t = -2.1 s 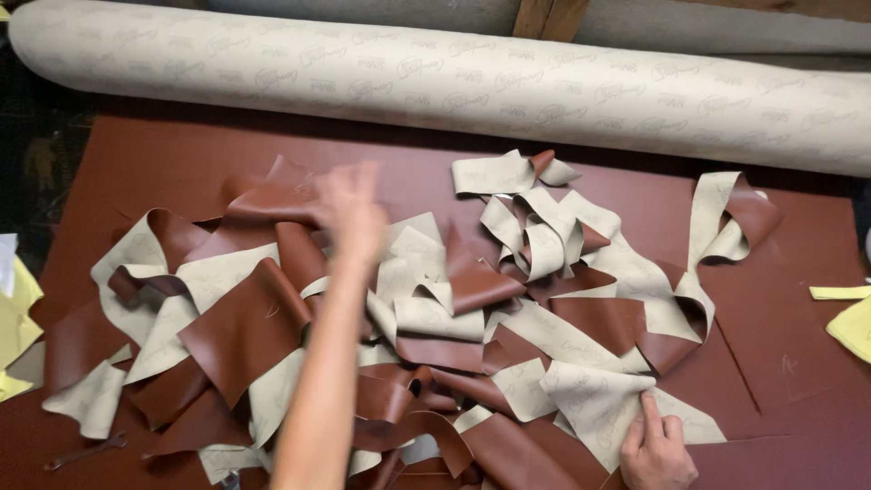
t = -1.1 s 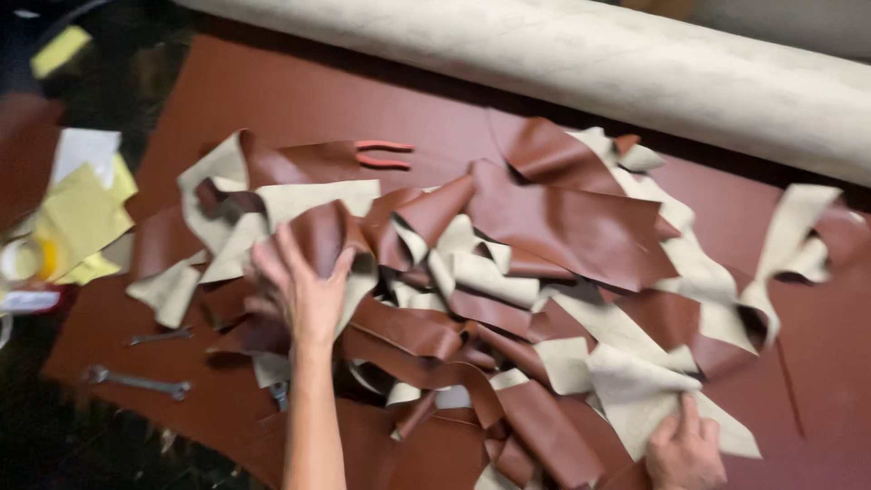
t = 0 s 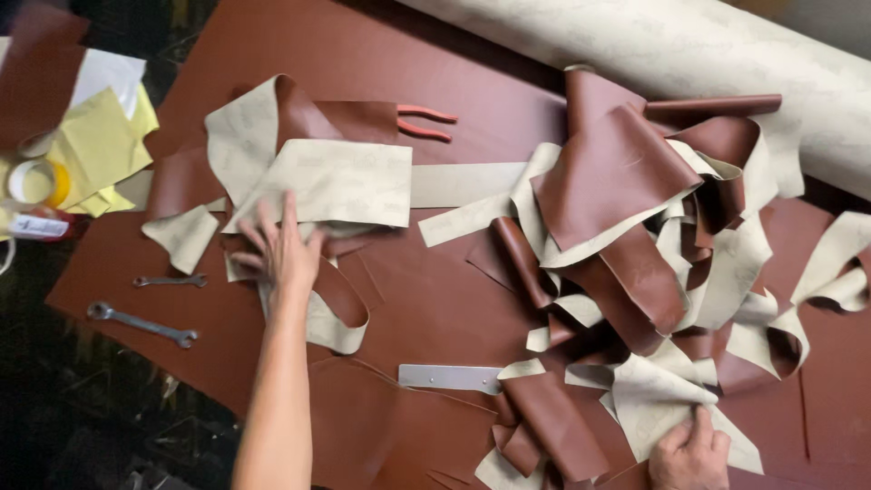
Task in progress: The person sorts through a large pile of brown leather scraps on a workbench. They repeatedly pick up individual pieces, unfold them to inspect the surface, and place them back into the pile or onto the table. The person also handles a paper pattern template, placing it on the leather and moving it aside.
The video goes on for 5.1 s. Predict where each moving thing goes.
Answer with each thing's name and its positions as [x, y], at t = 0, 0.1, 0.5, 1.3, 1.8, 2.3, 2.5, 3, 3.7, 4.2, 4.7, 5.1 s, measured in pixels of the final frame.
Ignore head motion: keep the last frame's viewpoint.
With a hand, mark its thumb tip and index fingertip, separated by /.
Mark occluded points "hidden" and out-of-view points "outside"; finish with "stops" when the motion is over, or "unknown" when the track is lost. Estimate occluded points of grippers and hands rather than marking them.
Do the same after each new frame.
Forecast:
silver combination wrench: hidden hidden [303, 363] [303, 363] [303, 363] [303, 363] [303, 363] [303, 363] [303, 363] [299, 447] [331, 425] [250, 330]
notched brown leather panel: hidden hidden [380, 428] [380, 428] [380, 428] [380, 428] [380, 428] [380, 428] [392, 422] [408, 458] stops
notched brown leather panel: hidden hidden hidden hidden hidden [694, 488] [694, 488] [694, 488] [694, 488] [708, 426] [636, 352] [651, 376]
folded brown and cream leather scrap: [333, 184] [327, 183] [630, 208] [457, 215] stops
curled brown leather strip: [551, 425] [551, 425] [551, 425] [551, 425] [551, 425] [551, 425] [524, 402] outside [794, 344] stops
narrow looped leather strip: hidden hidden hidden [445, 289] [452, 323] stops
left hand: [326, 232]/[295, 191] [308, 212]/[303, 193] [585, 293]/[580, 226] [360, 274]/[381, 270] [369, 387]/[350, 354] [389, 477]/[382, 442] outside/[408, 477] outside/[370, 478] [369, 440]/[365, 400] [286, 417]/[279, 399] [335, 404]/[322, 396] [226, 341]/[219, 339]
right hand: [687, 424]/[694, 412] [694, 431]/[699, 413] [699, 427]/[706, 413] [680, 410]/[690, 395] [677, 369]/[687, 356] [543, 407]/[597, 366] [517, 405]/[532, 355] outside [710, 438]/[744, 407] [779, 438]/[789, 428] [687, 370]/[720, 354] [532, 426]/[568, 397]

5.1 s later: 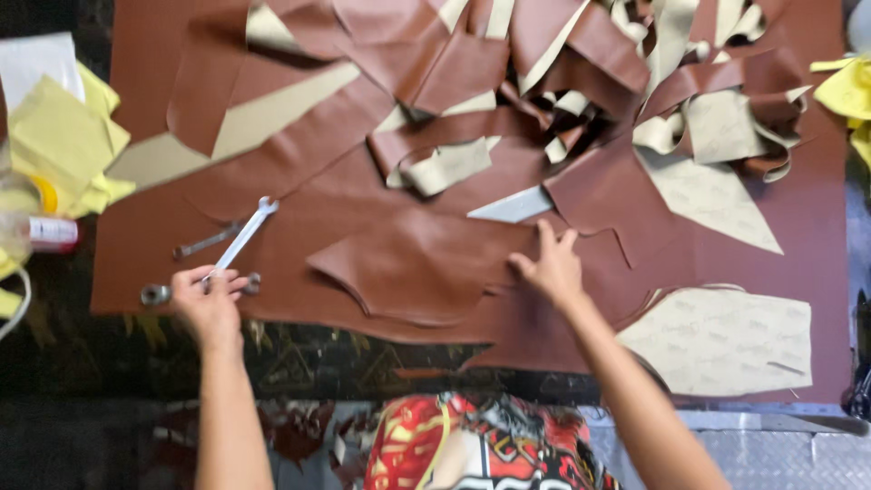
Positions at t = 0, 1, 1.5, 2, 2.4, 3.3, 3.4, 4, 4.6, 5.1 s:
silver combination wrench: [240, 241] [266, 216] stops
notched brown leather panel: [415, 265] [457, 268] [513, 260] [528, 270] [553, 285] [491, 303] [491, 303] [491, 303] [486, 268] [489, 281]
notched brown leather panel: [606, 191] [606, 191] [606, 191] [606, 191] [606, 191] [566, 226] [518, 245] [509, 259] [483, 261] [489, 277]
left hand: [221, 271]/[214, 271] [318, 259]/[312, 247] [284, 246]/[274, 231] [449, 233]/[451, 206] [473, 228]/[478, 203] [542, 196]/[535, 169] [494, 243]/[481, 203] [433, 226]/[408, 196] [408, 226]/[401, 207] [416, 247]/[415, 217]
right hand: [518, 259]/[542, 226] [571, 275]/[575, 281] [585, 294]/[595, 296] [586, 304]/[598, 309] [594, 311]/[609, 301] [631, 288]/[636, 270] [613, 312]/[616, 284] [589, 292]/[593, 283] [566, 290]/[574, 277] [561, 299]/[582, 286]

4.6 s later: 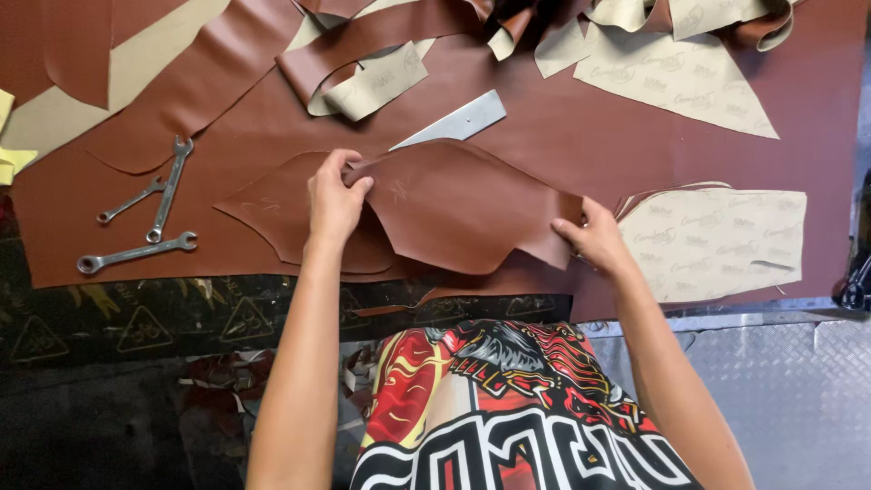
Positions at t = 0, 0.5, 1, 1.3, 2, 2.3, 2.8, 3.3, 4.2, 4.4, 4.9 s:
notched brown leather panel: [460, 211] [469, 224] [429, 216] [365, 233] [347, 229] [369, 235] hidden hidden hidden hidden hidden
notched brown leather panel: [460, 204] [469, 220] [428, 207] [363, 226] [347, 222] [374, 196] stops
pointed brown leather piece: hidden hidden hidden hidden hidden hidden hidden [303, 33] [554, 108] [549, 130] [624, 130]
left hand: [369, 179]/[357, 160] [383, 201]/[376, 168] [312, 183]/[309, 185] [273, 224]/[252, 200] [247, 196]/[231, 165] [313, 146]/[302, 120] outside [221, 3]/outside [447, 185]/[452, 169] [363, 157]/[361, 137] [388, 194]/[378, 161]
right hand: [556, 220]/[565, 205] [556, 231]/[577, 213] [564, 202]/[563, 185] [470, 218]/[476, 180] [456, 236]/[460, 227] [532, 175]/[540, 163] [527, 176]/[536, 155] [527, 185]/[534, 165] [547, 216]/[560, 195] [578, 207]/[574, 200] [573, 215]/[575, 207]

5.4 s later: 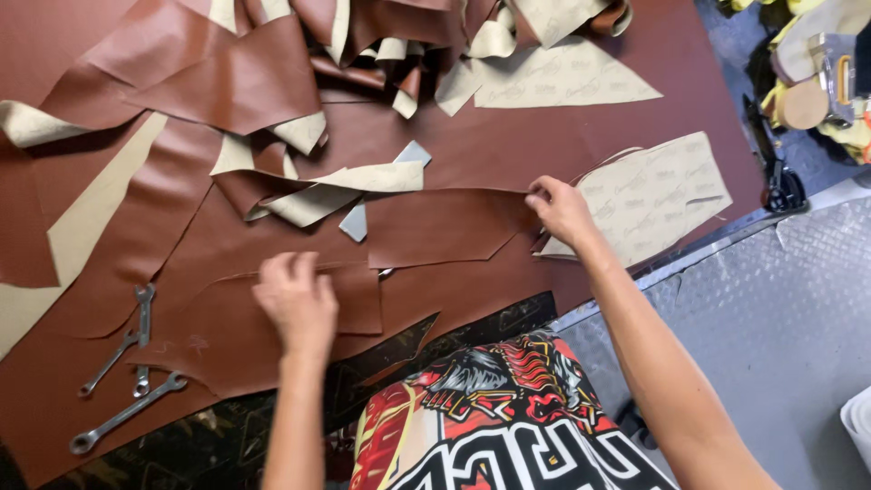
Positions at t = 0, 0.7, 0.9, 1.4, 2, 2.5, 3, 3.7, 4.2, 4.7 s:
pointed brown leather piece: [442, 226] [443, 219] [443, 219] [443, 219] [443, 219] [443, 219] [394, 248] [406, 258] [434, 241] [436, 251]
pointed cream-backed leather piece: [561, 78] [561, 78] [529, 100] [486, 228] [428, 255] [425, 247] [399, 253] [412, 256] [438, 238] [436, 251]
left hand: [327, 281]/[314, 258] [439, 299]/[438, 267] [409, 305]/[406, 281] [439, 252]/[453, 232] [342, 282]/[297, 251] [364, 268]/[343, 254] [315, 282]/[325, 273] [339, 278]/[323, 274] [370, 282]/[349, 273] [331, 318]/[320, 306]
right hand: [530, 203]/[532, 192] [590, 145]/[610, 119] [582, 130]/[600, 112] [498, 308]/[480, 276] [519, 239]/[519, 235] [519, 239]/[514, 226] [506, 215]/[493, 212] [495, 223]/[499, 202] [521, 177]/[524, 175] [500, 216]/[507, 213]

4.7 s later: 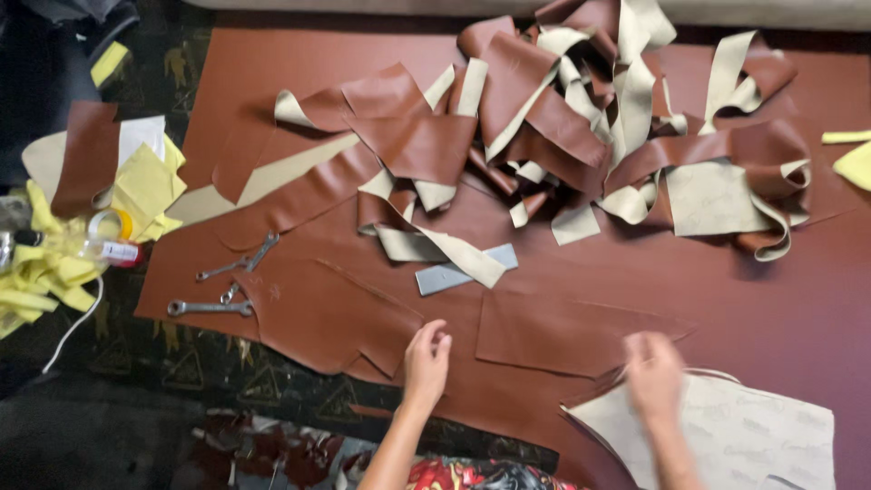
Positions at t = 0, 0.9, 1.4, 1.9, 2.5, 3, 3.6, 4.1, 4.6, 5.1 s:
long tapered cream-backed leather piece: hidden hidden hidden hidden [295, 175] [298, 190] [297, 185] [235, 173] [231, 248] [464, 318]
long twisted leather offcut: [367, 98] [377, 108] [291, 75] [291, 88] [291, 88] [291, 88] [291, 88] [291, 88] [291, 88] hidden
folded brown and cream leather scrap: [422, 150] [422, 150] [422, 150] [401, 139] [336, 176] [348, 164] [405, 163] stops
left hand: [447, 335]/[442, 321] [375, 113]/[345, 89] [238, 27]/outside [426, 155]/[429, 107] [275, 198]/[260, 182] [373, 219]/[382, 205] [281, 186]/[287, 172] [193, 142]/[200, 122] [96, 170]/[108, 146] [388, 304]/[376, 291]
right hand: [631, 338]/[637, 340] [521, 375]/[528, 354] [503, 368]/[510, 354] [493, 362]/[501, 351] [492, 353]/[497, 342] [487, 351]/[491, 341] [494, 350]/[498, 339] [451, 300]/[456, 273] [393, 316]/[383, 286] [555, 337]/[567, 313]

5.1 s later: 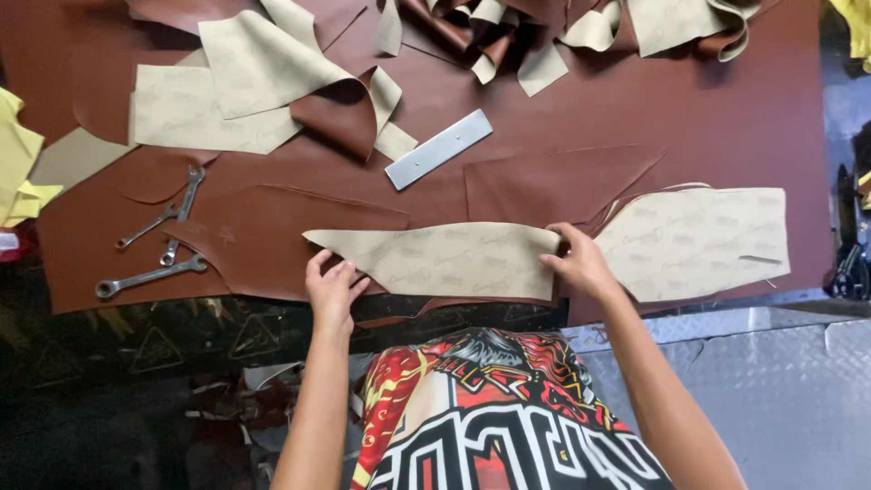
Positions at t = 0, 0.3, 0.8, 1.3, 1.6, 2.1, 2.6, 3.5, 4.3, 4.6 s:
long tapered cream-backed leather piece: [442, 260] [457, 256] [469, 258] [474, 261] [491, 257] [605, 255] [672, 174] [608, 127] stops
curled brown leather strip: [665, 1] [665, 1] [665, 1] [665, 1] [665, 1] [665, 1] [665, 1] [602, 8] [556, 183] hidden
wide brown leather panel: [683, 79] [683, 79] [683, 79] [683, 79] [683, 79] [683, 79] [683, 79] [628, 74] [712, 157] [724, 179]
left hand: [350, 261]/[332, 249] [352, 237]/[323, 220] [362, 237]/[344, 206] [356, 238]/[352, 232] [362, 235]/[358, 230] [445, 220]/[448, 218] [505, 159]/[506, 159] [512, 221]/[497, 176] [583, 299]/[582, 293] [538, 222]/[536, 233]
right hand: [540, 256]/[548, 229] [551, 258]/[574, 242] [556, 264]/[577, 260] [562, 270]/[573, 267] [583, 274]/[587, 270] [714, 278]/[713, 290] [790, 184]/[797, 185] [648, 104]/[643, 73] [835, 122]/[813, 107] outside

